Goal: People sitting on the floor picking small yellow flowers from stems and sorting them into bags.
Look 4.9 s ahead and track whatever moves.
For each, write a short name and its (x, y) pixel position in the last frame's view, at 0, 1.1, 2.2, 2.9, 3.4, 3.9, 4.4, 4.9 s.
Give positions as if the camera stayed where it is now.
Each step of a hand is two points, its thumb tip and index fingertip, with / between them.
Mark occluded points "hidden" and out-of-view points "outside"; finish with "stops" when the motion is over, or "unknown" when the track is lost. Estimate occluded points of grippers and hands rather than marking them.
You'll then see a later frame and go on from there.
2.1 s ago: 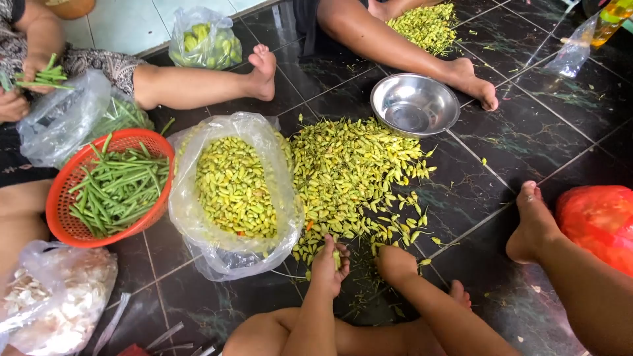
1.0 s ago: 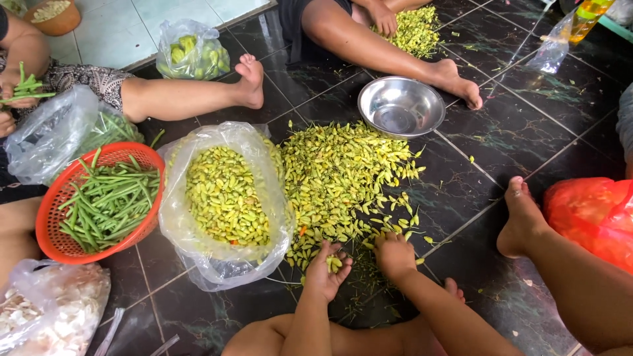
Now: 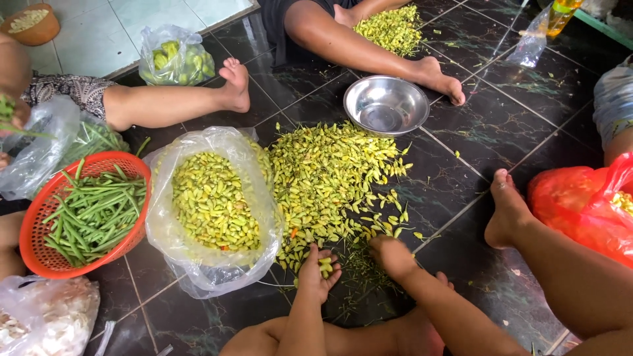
left hand: (313, 244)/(331, 253) (334, 246)/(340, 263) (320, 241)/(332, 256) (339, 250)/(338, 260) (327, 247)/(329, 259) (317, 246)/(323, 245) (340, 252)/(339, 255) (338, 254)/(337, 252)
right hand: (373, 251)/(377, 255) (393, 258)/(392, 256) (430, 242)/(429, 229) (345, 257)/(351, 264) (337, 256)/(339, 260) (370, 241)/(367, 244) (344, 242)/(348, 249) (362, 246)/(347, 236)

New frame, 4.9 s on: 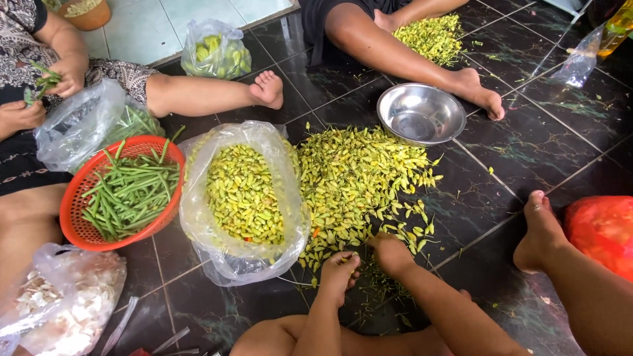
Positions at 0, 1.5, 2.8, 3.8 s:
left hand: (358, 256)/(356, 254) (348, 251)/(351, 255) (265, 186)/(231, 190) (343, 265)/(347, 257)
right hand: (381, 251)/(366, 240) (358, 262)/(358, 267) (381, 237)/(379, 233) (394, 242)/(398, 239)

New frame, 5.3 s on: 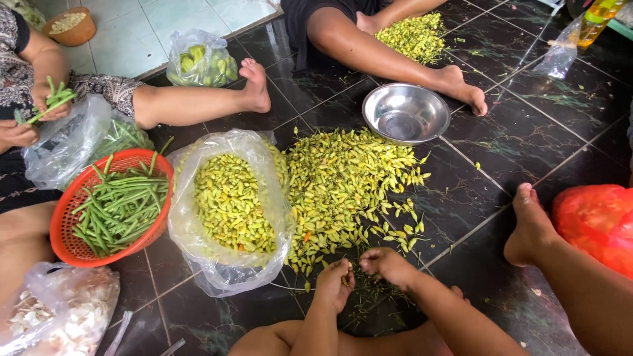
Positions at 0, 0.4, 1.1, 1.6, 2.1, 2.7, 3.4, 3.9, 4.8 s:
left hand: (348, 261)/(347, 263) (332, 251)/(334, 269) (348, 258)/(344, 252) (334, 248)/(346, 259) (330, 249)/(341, 258) (318, 249)/(329, 259) (332, 250)/(337, 268) (335, 248)/(341, 262) (335, 247)/(342, 261)
right hand: (362, 266)/(359, 266) (383, 227)/(392, 223) (350, 258)/(347, 263) (344, 263)/(345, 268) (345, 260)/(347, 267) (356, 257)/(356, 263) (345, 267)/(346, 271) (388, 250)/(393, 247) (347, 254)/(344, 254)

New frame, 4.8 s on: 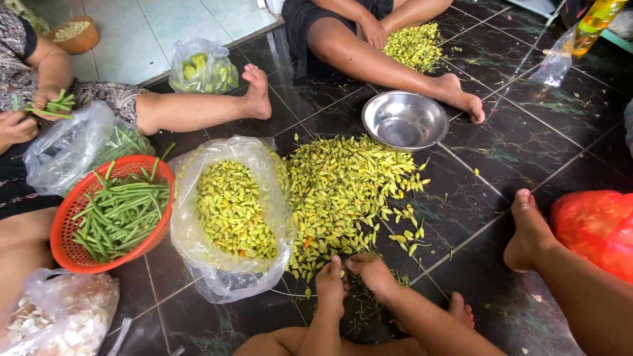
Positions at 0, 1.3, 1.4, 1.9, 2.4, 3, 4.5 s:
right hand: (348, 262)/(344, 262) (371, 255)/(368, 260) (402, 255)/(395, 249) (346, 269)/(350, 280) (394, 244)/(413, 241) (352, 277)/(354, 283) (419, 244)/(413, 238)

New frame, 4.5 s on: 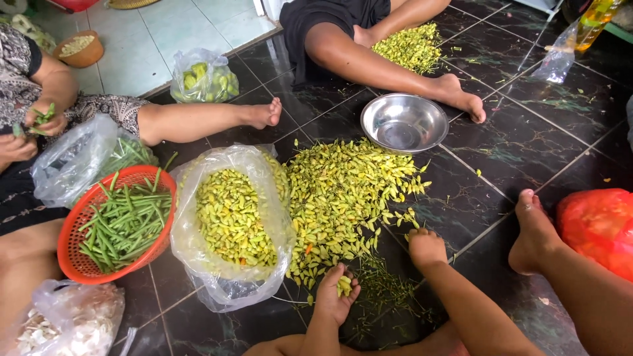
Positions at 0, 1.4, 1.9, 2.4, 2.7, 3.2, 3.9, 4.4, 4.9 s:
right hand: (422, 247)/(415, 240) (417, 236)/(412, 231) (397, 238)/(397, 238) (350, 269)/(349, 271) (351, 272)/(350, 277) (354, 269)/(362, 272) (420, 238)/(417, 230) (361, 275)/(360, 276) (361, 264)/(365, 272)

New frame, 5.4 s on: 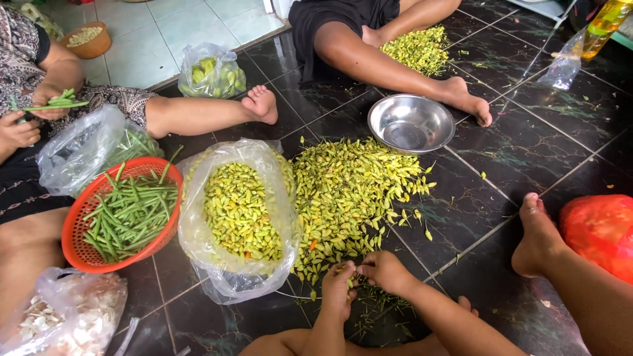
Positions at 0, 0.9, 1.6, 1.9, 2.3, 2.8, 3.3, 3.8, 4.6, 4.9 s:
handful of small yellow-green chilies: (350, 282) (354, 285) (259, 227) hidden hidden hidden hidden hidden hidden hidden
small heap of yellow-green chilies: hidden hidden hidden hidden (368, 194) (398, 220) (408, 236) stops
left hand: (353, 262)/(350, 266) (358, 268)/(358, 268) (246, 199)/(250, 205) (221, 186)/(199, 201) (376, 280)/(369, 271) (364, 270)/(361, 270) (368, 272)/(363, 267) (365, 275)/(367, 278) (356, 277)/(355, 268) (367, 284)/(357, 268)
right hand: (358, 268)/(362, 276) (371, 256)/(368, 256) (373, 247)/(373, 249) (375, 240)/(375, 239) (350, 214)/(345, 195) (381, 233)/(378, 228) (373, 261)/(379, 270) (371, 283)/(370, 281) (363, 282)/(368, 285) (366, 278)/(367, 286)

